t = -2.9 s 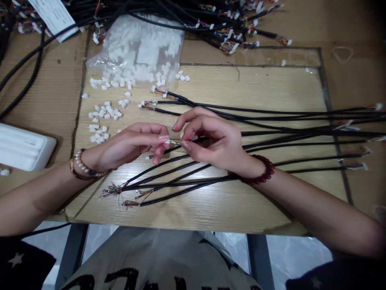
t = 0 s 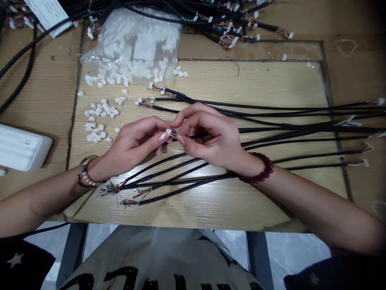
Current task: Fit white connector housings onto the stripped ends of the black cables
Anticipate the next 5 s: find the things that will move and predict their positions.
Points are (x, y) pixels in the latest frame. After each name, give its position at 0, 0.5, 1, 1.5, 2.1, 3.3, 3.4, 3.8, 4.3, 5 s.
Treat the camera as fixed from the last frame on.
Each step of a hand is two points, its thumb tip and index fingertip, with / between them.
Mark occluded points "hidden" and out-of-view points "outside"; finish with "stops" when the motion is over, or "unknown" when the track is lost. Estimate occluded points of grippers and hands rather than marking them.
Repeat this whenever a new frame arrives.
left hand: (173, 134)/(175, 137) (169, 137)/(171, 139) (173, 125)/(167, 141) (172, 126)/(165, 143) (172, 124)/(165, 146) (175, 127)/(162, 150) (173, 125)/(163, 149) (172, 129)/(166, 151) (174, 129)/(155, 153) (173, 130)/(154, 148)
right hand: (174, 139)/(182, 139) (172, 140)/(176, 139) (176, 127)/(173, 129) (172, 137)/(176, 137) (174, 130)/(179, 128) (172, 136)/(180, 136) (174, 132)/(182, 135) (173, 134)/(181, 134) (173, 140)/(181, 139) (172, 132)/(178, 134)

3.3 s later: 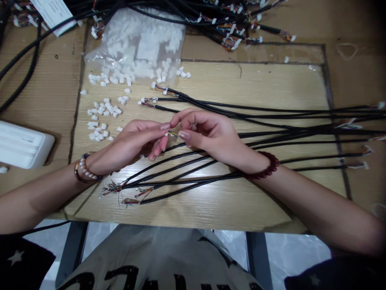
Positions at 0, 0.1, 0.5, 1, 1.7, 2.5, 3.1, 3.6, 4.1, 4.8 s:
small white connector housing: (166, 133) (167, 133) (168, 135) (168, 138) (167, 135) (165, 130) (166, 134) (166, 133) (167, 134) (170, 150)
left hand: (178, 127)/(164, 149) (176, 125)/(166, 148) (175, 129)/(169, 150) (177, 129)/(158, 153) (175, 130)/(156, 148) (174, 123)/(156, 144) (177, 126)/(153, 147) (177, 127)/(156, 146) (176, 129)/(167, 148) (184, 140)/(153, 163)
right hand: (175, 136)/(183, 136) (177, 132)/(185, 135) (176, 134)/(184, 134) (176, 139)/(183, 139) (175, 132)/(181, 134) (180, 123)/(181, 130) (180, 133)/(183, 137) (176, 143)/(180, 141) (177, 137)/(183, 139) (178, 149)/(186, 148)

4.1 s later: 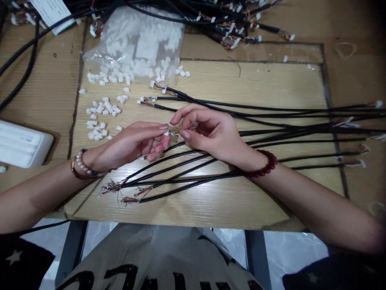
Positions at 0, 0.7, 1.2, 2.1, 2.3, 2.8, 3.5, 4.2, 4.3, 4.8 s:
small white connector housing: (166, 133) (169, 149) (169, 150) (167, 143) (165, 130) stops
left hand: (175, 127)/(166, 146) (183, 138)/(152, 161) (179, 139)/(149, 161) (177, 136)/(150, 153) (171, 126)/(151, 143) (171, 127)/(152, 144) (172, 126)/(151, 144) (170, 126)/(151, 142) stops
right hand: (176, 135)/(182, 137) (177, 148)/(185, 147) (180, 149)/(186, 148) (176, 143)/(178, 142) (177, 125)/(181, 132) (177, 125)/(179, 125) (177, 130)/(185, 135) (182, 128)/(193, 135) (183, 129)/(193, 136) (181, 133)/(190, 137)

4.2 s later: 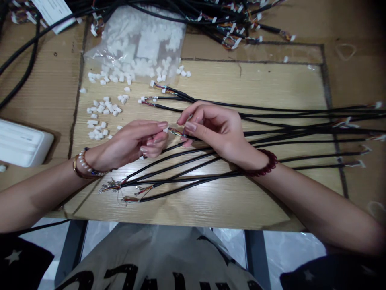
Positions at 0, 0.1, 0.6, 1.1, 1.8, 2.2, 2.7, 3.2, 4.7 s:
small white connector housing: (166, 130) (166, 131) (166, 129) (165, 129) (167, 132) (169, 134) (169, 135) (170, 135) (169, 140)
left hand: (171, 126)/(152, 142) (171, 127)/(152, 143) (170, 126)/(154, 141) (170, 126)/(151, 142) (175, 127)/(153, 144) (176, 127)/(159, 147) (178, 127)/(158, 149) (178, 128)/(161, 150) (178, 133)/(169, 148)
right hand: (183, 128)/(194, 135) (184, 129)/(194, 136) (183, 133)/(191, 137) (180, 132)/(180, 131) (176, 139)/(185, 139) (176, 139)/(185, 140) (178, 139)/(186, 141) stops

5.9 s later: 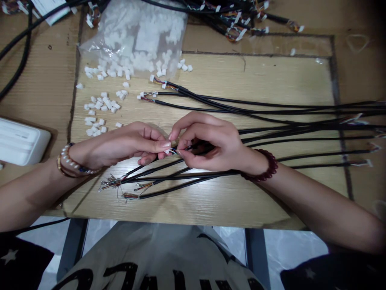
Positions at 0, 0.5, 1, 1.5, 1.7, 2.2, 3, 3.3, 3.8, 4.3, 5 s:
small white connector housing: (168, 151) (168, 141) (166, 127) (166, 124) (167, 125) (169, 128) (171, 133) (172, 132) (172, 133) (172, 133) (166, 124)
left hand: (175, 146)/(162, 158) (178, 137)/(167, 148) (174, 121)/(166, 135) (175, 120)/(169, 131) (177, 122)/(169, 129) (176, 126)/(165, 130) (176, 130)/(169, 133) (180, 129)/(170, 132) (177, 131)/(170, 131) (182, 132)/(172, 132) (177, 118)/(166, 128)
right hand: (179, 150)/(182, 151) (175, 141)/(178, 140) (179, 120)/(178, 125) (183, 121)/(187, 130) (183, 128)/(187, 129) (184, 130)/(190, 134) (175, 143)/(183, 144) (176, 142)/(180, 142) (176, 141)/(182, 142) (175, 140)/(180, 142) (183, 128)/(179, 130)

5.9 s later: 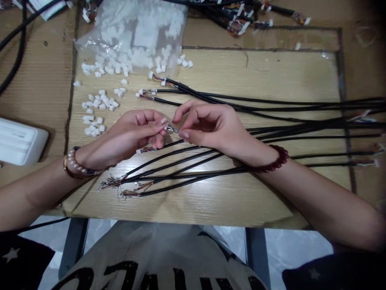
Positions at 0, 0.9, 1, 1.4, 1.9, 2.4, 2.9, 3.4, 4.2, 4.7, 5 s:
black cable with stripped wire ends: (268, 129) (267, 129) (267, 129) (267, 129) (267, 128) (266, 129) (270, 127) (328, 120) (352, 111) (335, 113) (335, 113)
small white connector housing: (166, 127) (167, 133) (167, 133) (167, 135) (167, 139) (166, 142) (168, 137) (168, 129) (184, 73) hidden hidden
left hand: (179, 122)/(166, 132) (180, 125)/(167, 140) (179, 127)/(167, 141) (179, 129)/(165, 143) (181, 132)/(166, 146) (181, 133)/(167, 148) (181, 129)/(166, 146) (177, 124)/(168, 135) (159, 95)/(154, 98) (114, 56)/(117, 68) (101, 87)/(108, 95)
right hand: (175, 137)/(184, 135) (172, 139)/(186, 141) (173, 138)/(184, 141) (175, 137)/(185, 140) (179, 142)/(183, 145) (179, 144)/(182, 146) (173, 139)/(181, 142) (176, 131)/(174, 125) (214, 86)/(197, 85) (163, 143)/(160, 134) (150, 163)/(153, 156)

